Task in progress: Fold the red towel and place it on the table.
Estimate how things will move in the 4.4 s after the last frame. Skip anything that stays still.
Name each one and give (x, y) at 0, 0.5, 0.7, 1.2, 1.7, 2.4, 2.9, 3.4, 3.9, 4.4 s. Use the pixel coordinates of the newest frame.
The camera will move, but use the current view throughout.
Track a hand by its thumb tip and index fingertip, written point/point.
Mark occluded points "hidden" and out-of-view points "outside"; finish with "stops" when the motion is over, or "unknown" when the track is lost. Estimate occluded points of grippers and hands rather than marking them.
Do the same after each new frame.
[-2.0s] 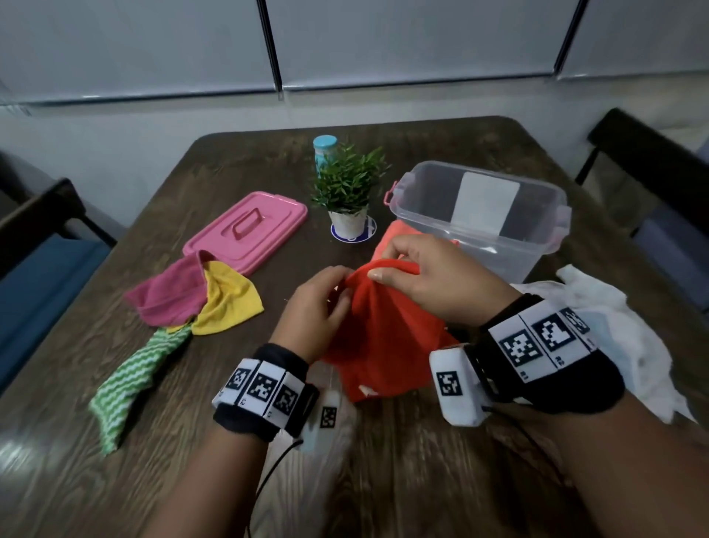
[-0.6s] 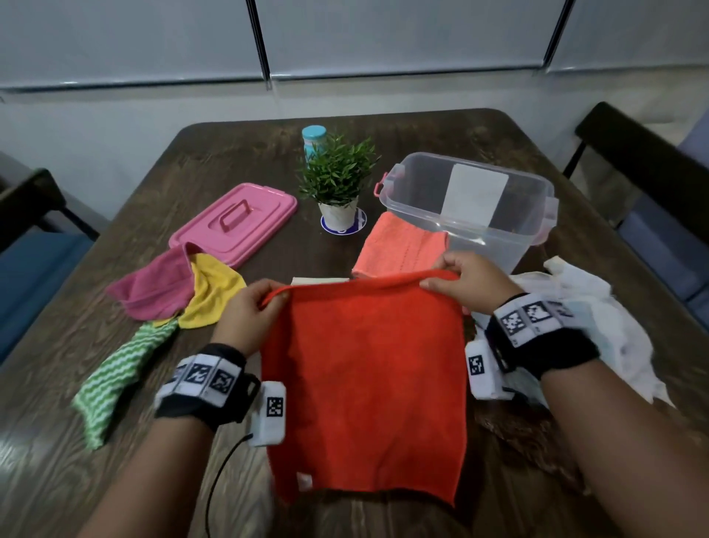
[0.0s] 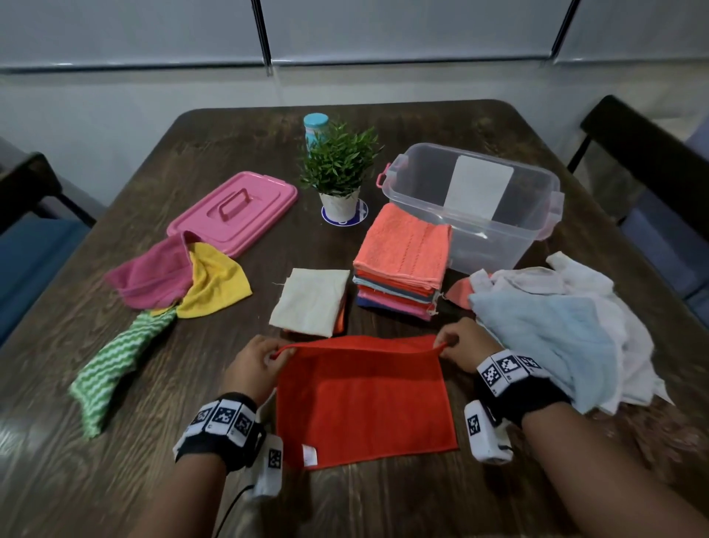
red towel: (366, 399) (364, 410) (363, 410) (363, 409) (364, 414) (365, 392) stops
left hand: (292, 351)/(294, 354) (292, 382)/(278, 411) (288, 422)/(284, 412) (295, 439)/(298, 397) (296, 443)/(303, 403) (302, 431)/(315, 378) (303, 432)/(303, 380) (303, 438)/(297, 383) (302, 427)/(296, 376) (301, 439)/(295, 383)
right hand: (444, 355)/(438, 355) (422, 379)/(441, 398) (435, 414)/(449, 403) (445, 430)/(452, 404) (446, 433)/(452, 411) (443, 412)/(444, 402) (449, 405)/(448, 396) (446, 410)/(446, 403) (445, 394)/(446, 390) (445, 401)/(443, 394)

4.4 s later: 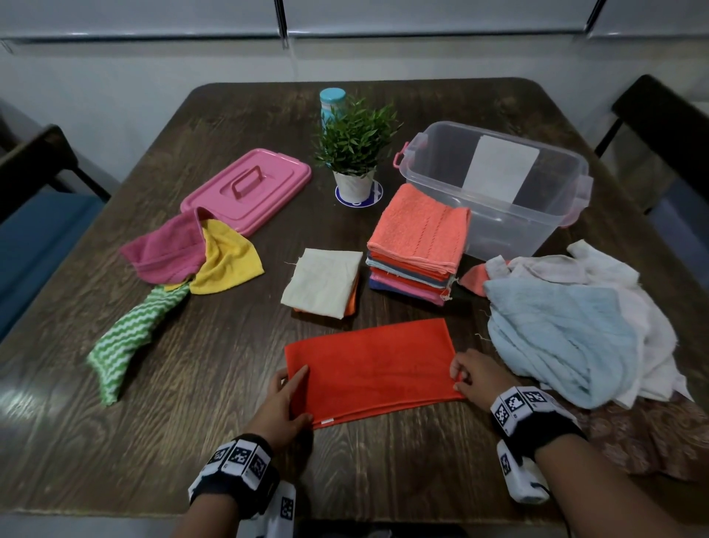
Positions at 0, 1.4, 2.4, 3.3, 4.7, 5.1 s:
red towel: (372, 369) (372, 367) (369, 372) (364, 375) (405, 369) (410, 369)
left hand: (310, 416)/(306, 362) (377, 384)/(360, 359) (345, 412)/(299, 341) (301, 392)/(282, 384) (378, 376)/(382, 334) (390, 397)/(385, 335)
right hand: (455, 387)/(454, 379) (375, 364)/(372, 333) (396, 390)/(425, 356) (397, 397)/(408, 363) (426, 348)/(427, 353) (440, 346)/(445, 350)

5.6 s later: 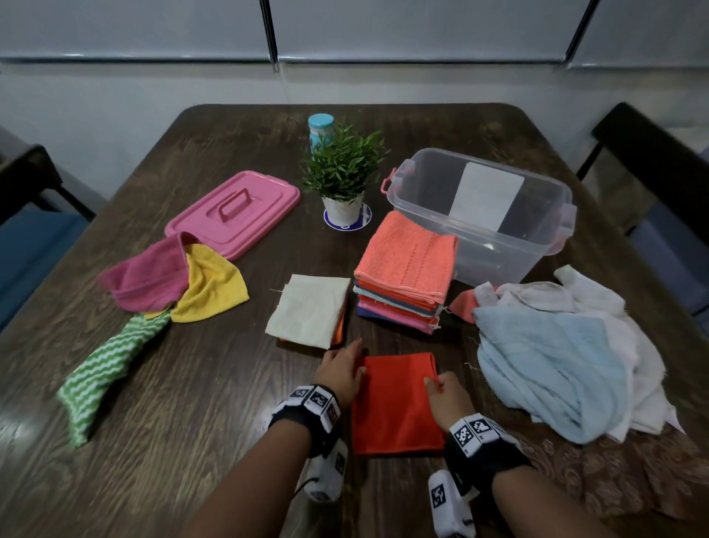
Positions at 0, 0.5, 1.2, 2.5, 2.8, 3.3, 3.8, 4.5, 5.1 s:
red towel: (395, 403) (395, 407) (393, 409) (385, 407) (391, 409) (387, 400) (401, 270) (409, 260) (401, 255)
left hand: (363, 364)/(361, 335) (363, 356)/(364, 358) (376, 374)/(370, 348) (385, 441)/(355, 363) (360, 405)/(341, 389) (356, 399)/(349, 386) (367, 256)/(355, 232) (386, 248)/(391, 220) (387, 256)/(379, 226)
right hand: (427, 376)/(433, 382) (423, 377)/(429, 391) (418, 386)/(432, 353) (382, 420)/(398, 365) (411, 390)/(440, 374) (404, 394)/(416, 376) (428, 273)/(462, 234) (425, 254)/(436, 224) (405, 264)/(416, 237)

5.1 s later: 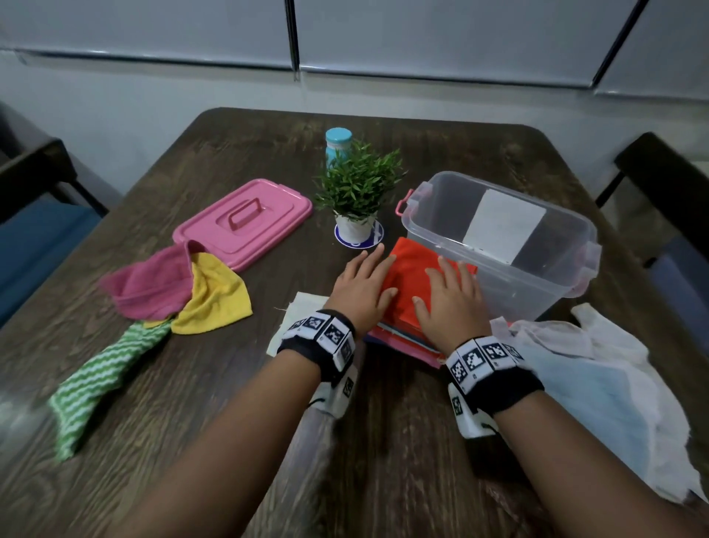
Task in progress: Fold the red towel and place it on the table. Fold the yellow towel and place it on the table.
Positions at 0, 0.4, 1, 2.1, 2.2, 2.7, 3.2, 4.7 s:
red towel: (411, 282) (433, 290) stops
yellow towel: (214, 296) (214, 296) (211, 294) (320, 347) (332, 357) (381, 325) (401, 304) (391, 377)
left hand: (397, 286)/(391, 253) (259, 340)/(255, 325) (225, 347)/(225, 322) (346, 256)/(332, 258) (357, 259)/(342, 275) (340, 321)/(334, 336) (273, 230)/(295, 222) (297, 331)/(301, 350)
right hand: (416, 296)/(429, 268) (313, 358)/(311, 350) (317, 433)/(305, 413) (335, 271)/(315, 256) (350, 269)/(336, 265) (465, 227)/(444, 241) (522, 216)/(510, 220) (486, 330)/(472, 336)

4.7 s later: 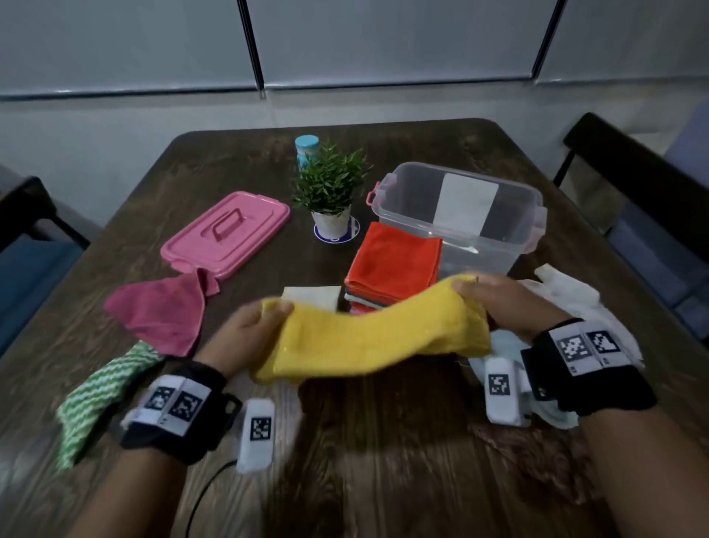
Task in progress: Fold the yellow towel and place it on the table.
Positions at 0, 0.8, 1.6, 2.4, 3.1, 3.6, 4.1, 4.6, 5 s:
yellow towel: (374, 333) (376, 423) (372, 410) (373, 408) (371, 405) (373, 408) stops
left hand: (288, 304)/(293, 320) (307, 402)/(308, 405) (294, 376)/(297, 379) (293, 369)/(292, 378) (354, 400)/(351, 373) (364, 445)/(341, 399) (351, 447)/(321, 390) stops
right hand: (449, 281)/(438, 287) (438, 384)/(441, 377) (439, 361)/(437, 366) (437, 356)/(441, 353) (386, 393)/(379, 372) (388, 445)/(406, 408) (414, 416)/(428, 376) (436, 401)/(460, 385) (437, 405)/(458, 390)

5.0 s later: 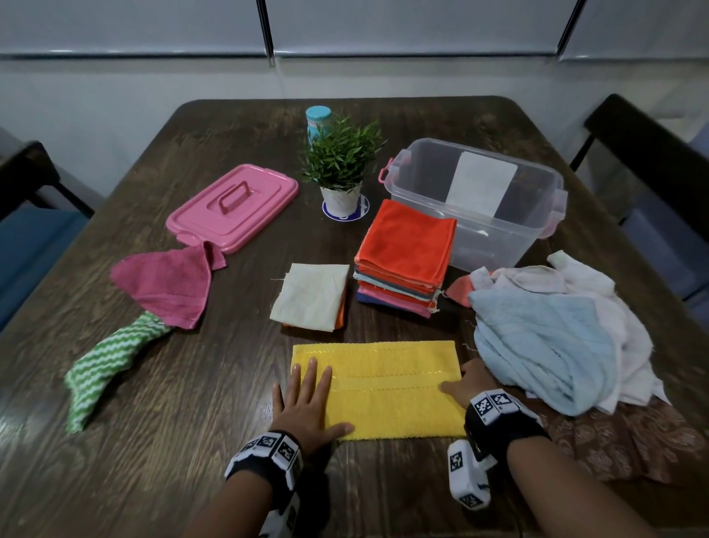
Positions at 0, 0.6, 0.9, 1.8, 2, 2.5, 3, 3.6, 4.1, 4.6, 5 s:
yellow towel: (379, 389) (379, 388) (379, 388) (364, 371) (370, 370) (366, 383) (354, 387) stops
left hand: (355, 427)/(326, 366) (354, 429)/(327, 367) (370, 413)/(347, 359) (435, 355)/(432, 317) (415, 360)/(428, 316) (340, 383)/(348, 345) (324, 399)/(326, 353) (328, 394)/(323, 346) (331, 397)/(324, 346) (334, 376)/(327, 342) (339, 381)/(337, 343)
right hand: (442, 387)/(463, 373) (446, 379)/(462, 361) (447, 364)/(447, 371) (451, 343)/(445, 348) (449, 341)/(442, 344) (386, 365)/(391, 334) (367, 408)/(370, 359) (369, 413)/(381, 359) (371, 417)/(392, 378) (356, 389)/(371, 355) (357, 404)/(364, 357)

